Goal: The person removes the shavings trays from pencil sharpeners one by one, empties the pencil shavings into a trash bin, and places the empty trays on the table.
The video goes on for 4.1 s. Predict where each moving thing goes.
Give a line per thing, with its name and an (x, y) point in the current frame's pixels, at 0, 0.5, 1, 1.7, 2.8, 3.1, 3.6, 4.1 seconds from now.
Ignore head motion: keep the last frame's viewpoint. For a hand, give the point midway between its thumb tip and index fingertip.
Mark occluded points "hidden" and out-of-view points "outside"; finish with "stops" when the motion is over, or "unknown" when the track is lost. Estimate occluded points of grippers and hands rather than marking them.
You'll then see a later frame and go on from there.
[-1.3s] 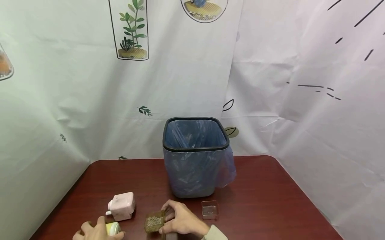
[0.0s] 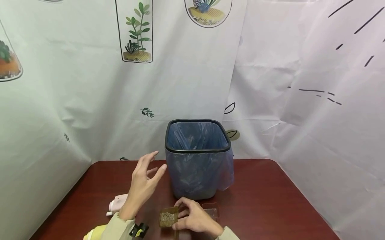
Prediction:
translucent yellow shavings tray: (168, 217) (172, 215) (174, 214) (177, 211) (177, 199) (178, 194) (176, 189) (176, 184)
left hand: (158, 160) (169, 148) stops
right hand: (171, 220) (174, 218) (176, 218) (180, 213) (179, 200) (180, 196) (181, 190) (179, 185)

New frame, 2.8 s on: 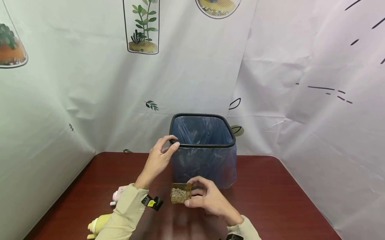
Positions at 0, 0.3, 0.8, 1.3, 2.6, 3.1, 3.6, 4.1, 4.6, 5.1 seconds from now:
translucent yellow shavings tray: (181, 193) (182, 189) (181, 184) (181, 179) (178, 158) (178, 151) (181, 142) (183, 134) (186, 131) (190, 129)
right hand: (184, 195) (185, 191) (185, 184) (184, 180) (182, 159) (182, 151) (184, 142) (186, 134) (188, 130) (189, 129)

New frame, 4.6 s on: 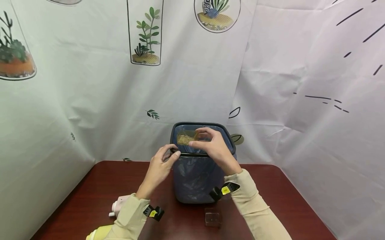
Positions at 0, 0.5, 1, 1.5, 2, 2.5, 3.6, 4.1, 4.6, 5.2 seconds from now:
translucent yellow shavings tray: (187, 138) (191, 137) (193, 138) (193, 139) (193, 139) (193, 137) (197, 139) (199, 138) (195, 141) (191, 147)
right hand: (189, 137) (189, 136) (190, 139) (191, 139) (191, 140) (189, 141) (194, 140) (197, 138) (197, 141) (196, 147)

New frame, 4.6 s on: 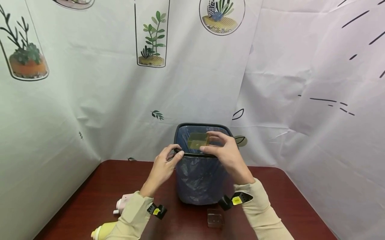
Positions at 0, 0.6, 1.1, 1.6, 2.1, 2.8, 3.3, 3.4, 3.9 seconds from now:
translucent yellow shavings tray: (198, 141) (195, 147) (193, 156) (191, 166) (189, 181) (189, 205) (187, 214) (187, 216) hidden
right hand: (201, 141) (199, 147) (197, 157) (194, 169) (192, 183) (191, 210) (190, 218) (190, 220) unknown

